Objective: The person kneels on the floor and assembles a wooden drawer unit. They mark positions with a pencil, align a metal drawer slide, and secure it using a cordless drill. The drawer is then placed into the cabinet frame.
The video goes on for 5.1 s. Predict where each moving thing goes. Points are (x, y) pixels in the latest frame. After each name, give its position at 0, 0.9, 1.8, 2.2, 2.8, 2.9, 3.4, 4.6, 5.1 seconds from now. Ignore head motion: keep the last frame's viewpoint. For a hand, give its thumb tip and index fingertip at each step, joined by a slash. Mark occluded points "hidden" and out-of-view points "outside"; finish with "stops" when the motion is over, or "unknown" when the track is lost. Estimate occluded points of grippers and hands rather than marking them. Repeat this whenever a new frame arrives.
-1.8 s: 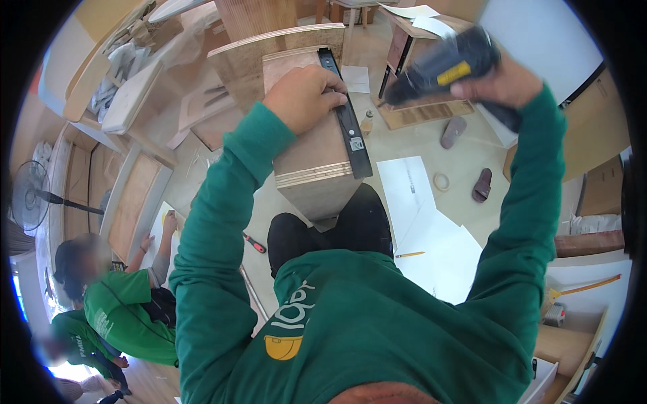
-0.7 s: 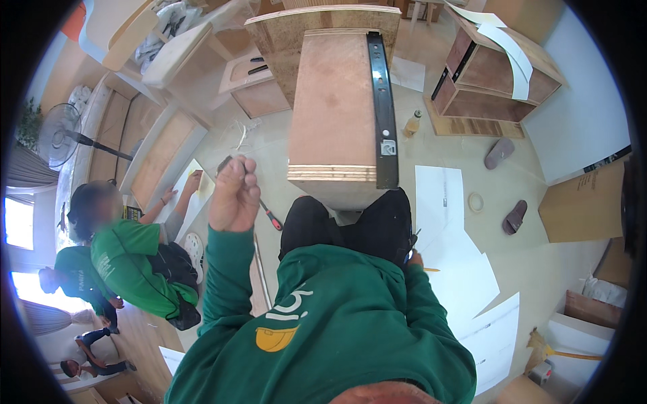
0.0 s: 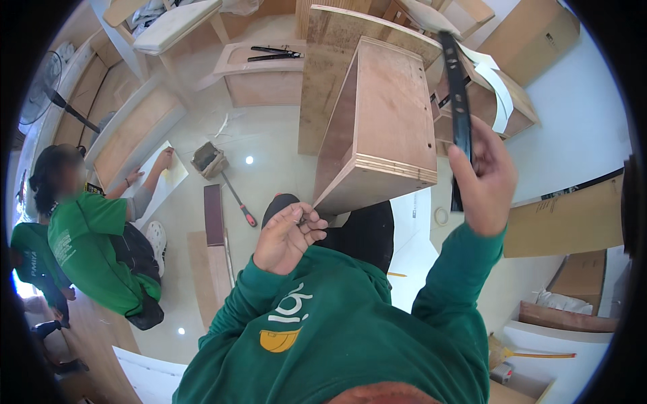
black metal drawer slide: (459, 119) (250, 236) (325, 44) (359, 37) (363, 59) stops
plywood drawer with wide front panel: (374, 116) (351, 120) (415, 154) (399, 176) (413, 139) (398, 141) (362, 101) (400, 135) (405, 131)
yellow pencil: (396, 274) (396, 274) (396, 274) (396, 274) (396, 274) (396, 274) (396, 274) (401, 204) (390, 142)
left hand: (289, 203)/(307, 204) (258, 229)/(263, 239) (328, 78)/(324, 85) (351, 66)/(348, 65) (339, 66)/(342, 62) (335, 69)/(337, 72) (323, 58)/(305, 54) (408, 61)/(393, 53) (416, 62)/(405, 55)
right hand: (447, 149)/(463, 120) (354, 167)/(438, 165) (460, 226)/(472, 219) (454, 231)/(463, 226) (440, 208)/(444, 203) (436, 196)/(443, 192) (391, 298)/(392, 295) (400, 205)/(402, 199) (388, 141)/(389, 133)

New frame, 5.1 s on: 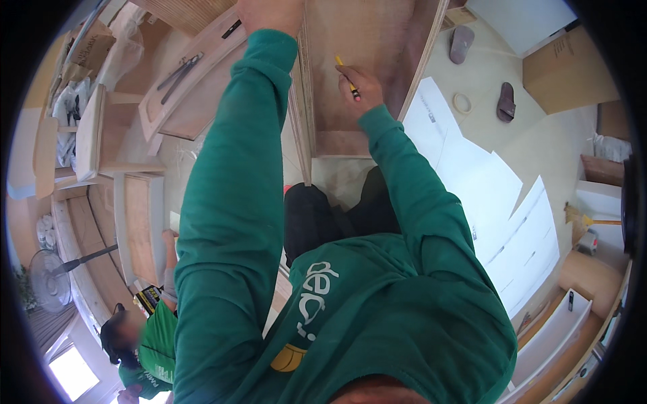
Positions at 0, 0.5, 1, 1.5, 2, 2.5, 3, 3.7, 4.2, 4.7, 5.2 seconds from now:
plywood drawer with wide front panel: (354, 56) (355, 54) (353, 54) (354, 54) (355, 51) (355, 53) (356, 48) (350, 55) (334, 103) (329, 92) (337, 91)
yellow pencil: (348, 77) (336, 53) (351, 70) (362, 57) (372, 68) (372, 59) (374, 76) (363, 148) (352, 152) (359, 158) (364, 143)
left hand: outside outside outside outside outside outside outside outside (279, 3)/(263, 5) (280, 12)/(266, 9) (282, 13)/(270, 9)
right hand: (345, 78)/(341, 67) (333, 56)/(330, 46) (349, 69)/(346, 59) (358, 64)/(356, 53) (366, 71)/(365, 58) (370, 67)/(368, 54) (371, 76)/(371, 64) (357, 142)/(359, 136) (348, 151)/(347, 147) (352, 153)/(352, 148) (353, 142)/(352, 140)

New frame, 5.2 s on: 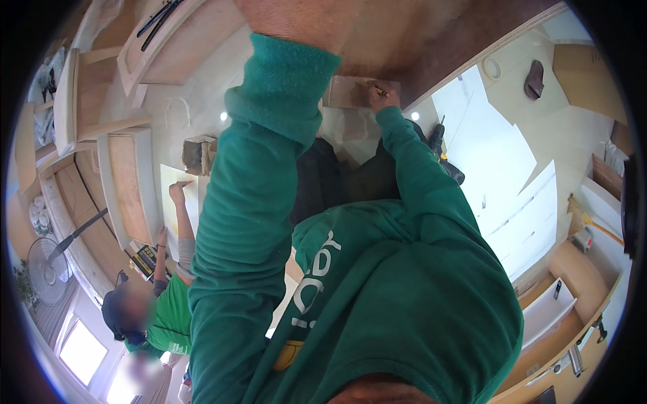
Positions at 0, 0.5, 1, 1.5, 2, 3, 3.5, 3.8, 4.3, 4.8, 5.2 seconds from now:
plywood drawer with wide front panel: (399, 35) (401, 38) (398, 34) (396, 30) (392, 33) (402, 33) (403, 9) outside (362, 66) (349, 88) (362, 88)
yellow pencil: (380, 91) (385, 95) (387, 100) (393, 101) (391, 97) (398, 111) (493, 104) (456, 67) (398, 124) (388, 124) (422, 113)
left hand: outside outside outside outside outside outside (328, 47)/(305, 29) (334, 16)/outside (381, 4)/outside (402, 72)/(403, 56) (406, 85)/(402, 65)
right hand: (368, 88)/(367, 85) (377, 95)/(379, 95) (377, 96)/(382, 96) (382, 94)/(386, 94) (381, 94)/(385, 92) (393, 102)/(395, 101) (486, 94)/(496, 86) (445, 54)/(465, 50) (388, 109)/(401, 106) (375, 122)/(375, 126) (387, 107)/(392, 105)

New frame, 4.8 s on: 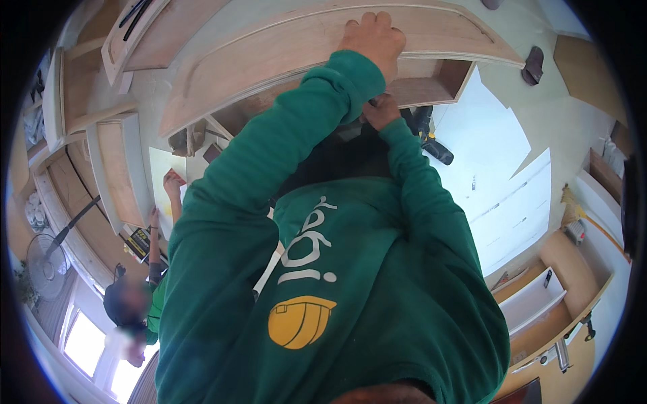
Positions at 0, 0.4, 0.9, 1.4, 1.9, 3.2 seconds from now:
plywood drawer with wide front panel: (329, 66) (340, 66) (354, 76) (354, 71) (361, 68) (353, 55)
yellow pencil: (372, 102) (408, 92) (447, 83) (437, 54) (427, 82) (354, 59)
left hand: (384, 50)/(386, 33) (388, 63)/(384, 42) (393, 33)/(383, 27) (388, 42)/(374, 23) (359, 27)/(356, 15) (338, 18)/(306, 2)
right hand: (357, 100)/(358, 104) (373, 83)/(378, 82) (442, 80)/(445, 78) (434, 72)/(432, 62) (416, 93)/(422, 84) (362, 60)/(356, 53)

